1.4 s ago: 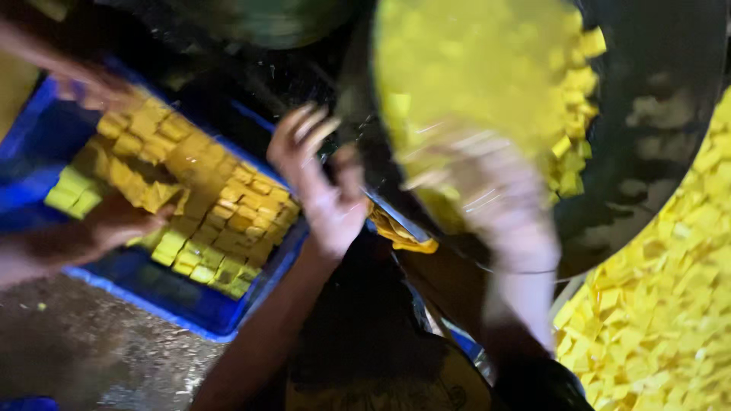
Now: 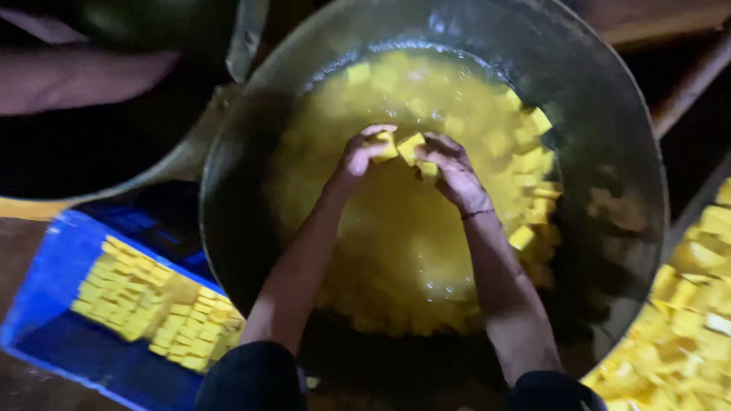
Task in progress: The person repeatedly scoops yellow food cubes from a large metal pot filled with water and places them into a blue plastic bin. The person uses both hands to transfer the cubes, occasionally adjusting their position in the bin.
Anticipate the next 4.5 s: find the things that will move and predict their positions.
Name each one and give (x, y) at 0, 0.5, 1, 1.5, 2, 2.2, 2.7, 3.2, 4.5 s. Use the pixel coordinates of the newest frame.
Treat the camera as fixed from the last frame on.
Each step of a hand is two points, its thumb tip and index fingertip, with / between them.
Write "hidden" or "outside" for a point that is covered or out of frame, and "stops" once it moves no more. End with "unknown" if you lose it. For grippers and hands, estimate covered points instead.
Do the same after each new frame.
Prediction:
bunch of yellow food cubes: (403, 150) (400, 158) (325, 120) (162, 221) (179, 307) (195, 323) (129, 309) (146, 308) hidden
left hand: (399, 134)/(405, 111) (373, 133)/(404, 105) (295, 107)/(318, 84) (142, 219)/(158, 163) (188, 279)/(196, 242) (209, 281)/(221, 249) (138, 322)/(166, 282) (156, 313)/(177, 289) (413, 206)/(414, 201)
right hand: (404, 148)/(404, 138) (383, 152)/(390, 123) (393, 111)/(382, 99) (328, 192)/(317, 177) (189, 332)/(177, 302) (180, 352)/(157, 310) (132, 327)/(124, 325) (138, 316)/(145, 291) (448, 157)/(456, 156)

